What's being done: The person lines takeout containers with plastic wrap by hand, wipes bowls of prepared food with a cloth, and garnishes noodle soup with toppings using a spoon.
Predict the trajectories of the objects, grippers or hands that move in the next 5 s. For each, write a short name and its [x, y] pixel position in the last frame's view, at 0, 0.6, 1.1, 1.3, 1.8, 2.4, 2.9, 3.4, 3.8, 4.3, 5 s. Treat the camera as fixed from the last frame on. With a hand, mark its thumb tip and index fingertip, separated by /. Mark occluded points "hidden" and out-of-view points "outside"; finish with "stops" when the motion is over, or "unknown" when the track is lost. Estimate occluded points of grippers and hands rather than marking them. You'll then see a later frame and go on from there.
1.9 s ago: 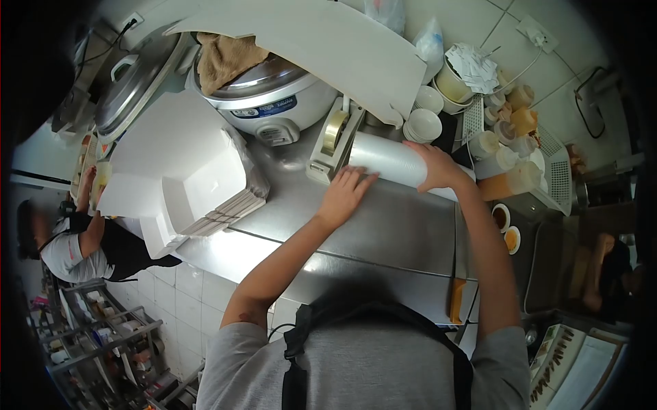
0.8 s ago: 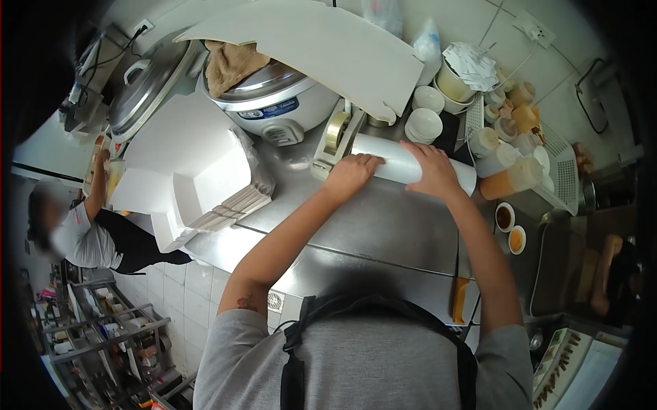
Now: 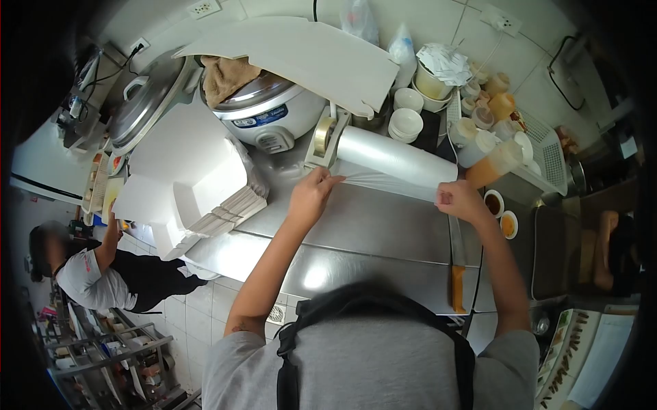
roll of plastic wrap: [396, 159] [397, 175] stops
pink cloth: hidden [507, 341] [507, 341] [507, 341] [507, 341] [502, 343] [452, 388] [369, 407] outside outside [473, 392]
left hand: [331, 186]/[339, 178] [309, 300]/[319, 287] [314, 308]/[324, 295] [311, 293]/[312, 286] [324, 306]/[325, 300] [332, 331]/[337, 326] [447, 386]/[450, 382] [370, 406]/[377, 408] outside outside [472, 401]/[476, 396]
right hand: [441, 205]/[443, 201] [424, 313]/[423, 310] [407, 323]/[404, 320] [398, 323]/[399, 316] [415, 319]/[418, 313] [490, 352]/[501, 348] [440, 400]/[440, 398] [386, 408]/[387, 404] outside outside outside

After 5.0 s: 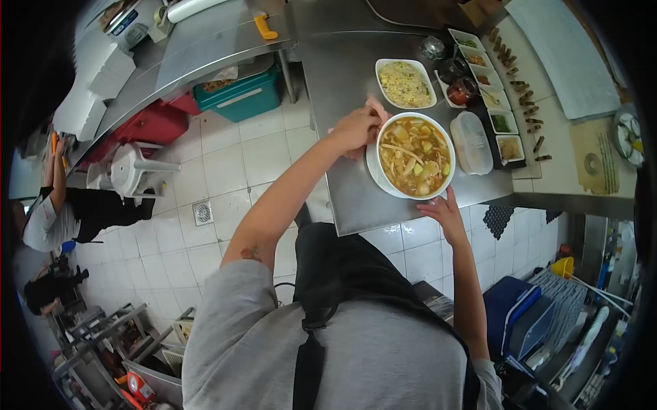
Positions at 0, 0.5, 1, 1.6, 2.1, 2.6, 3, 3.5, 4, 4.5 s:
pink cloth: [368, 118] [348, 174] [363, 143] [359, 153] [306, 126] [210, 132] [198, 144] [186, 150] [219, 107] [233, 103]
white bowl of noodle soup on a plate: [415, 156] [414, 157] [415, 157] [415, 156] [375, 131] [351, 72] [346, 30] [334, 19] stops
left hand: [376, 129]/[380, 123] [364, 187]/[364, 184] [372, 132]/[380, 130] [356, 161]/[364, 156] [295, 113]/[304, 111] [203, 117]/[212, 123] [194, 131]/[200, 141] [177, 145]/[185, 144] [189, 96]/[206, 99] [234, 94]/[239, 91]
right hand: [437, 196]/[440, 182] [427, 185]/[426, 175] [427, 187]/[422, 178] [427, 186]/[423, 177] [385, 164]/[386, 155] [348, 109]/[348, 101] [327, 51]/[336, 53] [292, 61]/[305, 57] [240, 100]/[241, 97] [230, 97]/[231, 107]

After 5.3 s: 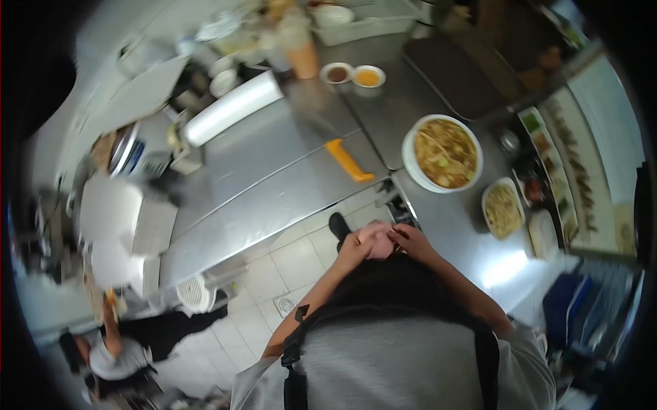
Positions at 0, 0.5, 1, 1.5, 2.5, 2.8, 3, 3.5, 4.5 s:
pink cloth: [377, 240] [389, 97] [401, 130] [398, 156] [406, 140] [399, 151] [395, 149] [393, 150] [395, 161]
left hand: [375, 239]/[383, 232] [395, 112]/[398, 102] [400, 150]/[406, 146] [405, 177]/[413, 170] [424, 134]/[420, 130] [416, 140]/[411, 136] [411, 134]/[403, 129] [413, 132]/[408, 127] [408, 143]/[403, 136]
right hand: [391, 234]/[388, 232] [438, 220]/[441, 207] [439, 199]/[449, 191] [447, 194]/[457, 187] [446, 195]/[456, 188] [437, 193]/[453, 187] [433, 189]/[452, 185] [463, 186]/[474, 119] [441, 187]/[475, 134]

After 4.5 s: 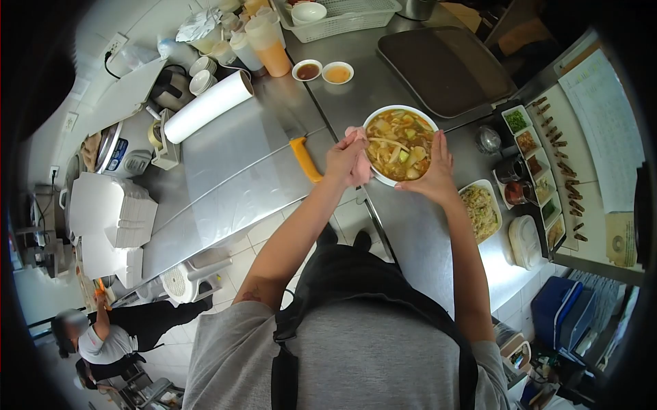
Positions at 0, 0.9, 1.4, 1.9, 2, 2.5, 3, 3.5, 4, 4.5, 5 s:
pink cloth: [357, 159] [371, 198] [420, 232] [417, 235] [417, 235] [417, 235] [429, 218] [426, 212] stops
white bowl of noodle soup on a plate: [400, 146] [402, 145] [402, 145] [402, 145] [403, 141] [415, 128] stops
small metal spoon: hidden hidden hidden [516, 131] [515, 137] [522, 137] [514, 108] [511, 98] [527, 149] [527, 148] [540, 149]
left hand: [366, 141]/[363, 133] [375, 196]/[379, 190] [412, 227]/[422, 207] [384, 171]/[381, 164] [384, 166]/[381, 158] [389, 152]/[375, 141] [424, 216]/[435, 206] [389, 223]/[390, 217] [400, 212]/[399, 212] [399, 203]/[399, 206] [400, 203]/[400, 206]
right hand: [400, 187]/[441, 131] [397, 237]/[407, 211] [439, 241]/[444, 234] [512, 136]/[512, 131] [517, 136]/[518, 130] [531, 140]/[525, 135] [533, 136]/[528, 124] [526, 128]/[523, 107] [526, 155]/[528, 157] [529, 155]/[528, 153] [545, 158]/[544, 153]

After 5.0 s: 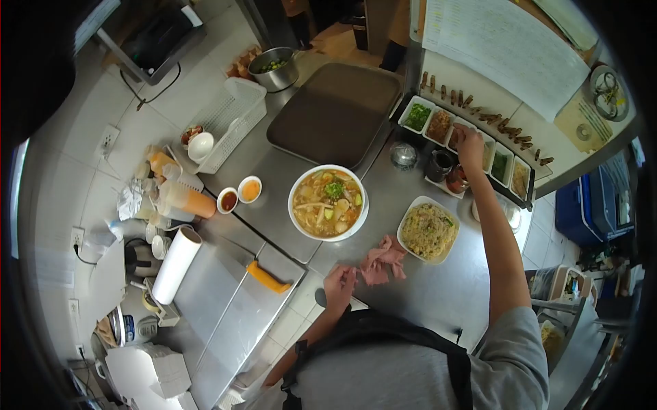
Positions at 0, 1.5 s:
left hand: [353, 270]/[356, 272] [271, 219]/[274, 211]
right hand: [459, 130]/[455, 126] [372, 169]/[369, 164]

